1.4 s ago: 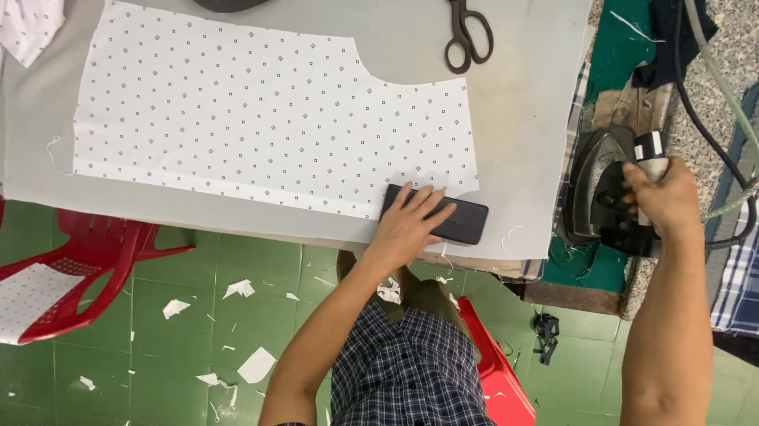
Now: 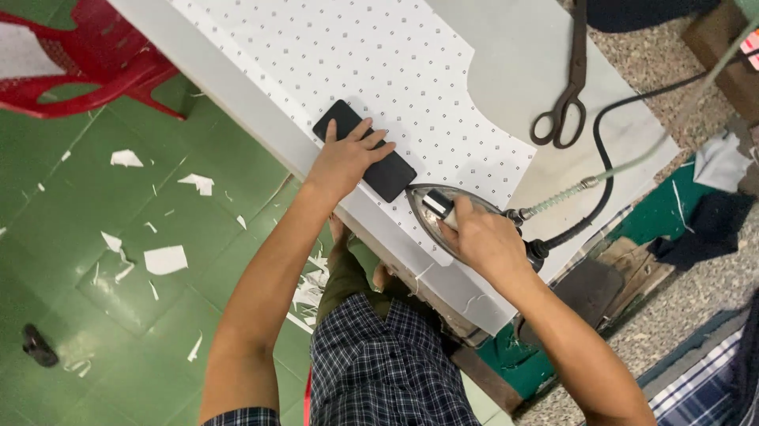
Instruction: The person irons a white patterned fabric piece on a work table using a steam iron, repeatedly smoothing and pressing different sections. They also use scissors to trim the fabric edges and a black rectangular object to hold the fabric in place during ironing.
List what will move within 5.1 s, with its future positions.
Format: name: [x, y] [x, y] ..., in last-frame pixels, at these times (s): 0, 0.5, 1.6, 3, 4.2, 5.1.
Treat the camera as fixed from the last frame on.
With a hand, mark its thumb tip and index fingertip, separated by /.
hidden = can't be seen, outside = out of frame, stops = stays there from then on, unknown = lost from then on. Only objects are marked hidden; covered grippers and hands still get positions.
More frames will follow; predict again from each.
steam iron: [465, 225] [518, 280] [360, 109] [238, 38] outside outside
black rectangular block: [364, 150] [412, 205] [466, 242] [466, 242] hidden [303, 58]
left hand: [355, 171]/[392, 147] [400, 230]/[444, 208] [294, 105]/[289, 70] outside [399, 181]/[398, 178] outside
right hand: [444, 226]/[459, 210] [502, 286]/[518, 270] [350, 108]/[374, 76] [212, 30]/[245, 3] outside outside

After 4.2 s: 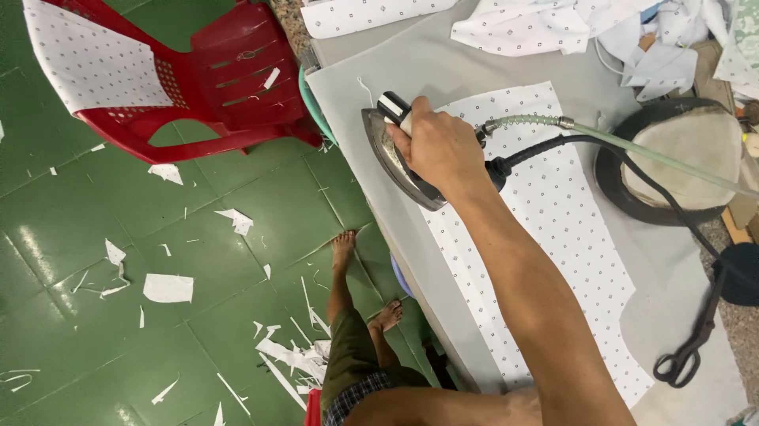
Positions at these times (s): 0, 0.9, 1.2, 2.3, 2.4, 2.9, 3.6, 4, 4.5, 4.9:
steam iron: [413, 156] [426, 62] [593, 34] [617, 379] [618, 418] outside outside [635, 393] [467, 235] [522, 344]
black rectangular block: hidden [436, 196] [438, 147] [441, 99] [448, 97] [478, 306] [453, 257] [383, 136] [365, 111] [401, 181]
left hand: outside [466, 196]/[475, 173] [460, 144]/[474, 114] [464, 138]/[482, 106] [461, 133]/[480, 104] [517, 370]/[552, 373] [479, 287]/[535, 294] [389, 149]/[439, 139] [362, 118]/[416, 108] [412, 203]/[462, 197]
right hand: [391, 129]/[420, 127] [390, 47]/[414, 40] [557, 23]/[614, 4] [643, 361]/[636, 383] [649, 406]/outside outside outside [648, 390]/[670, 386] [429, 221]/[455, 205] [492, 336]/[513, 322]

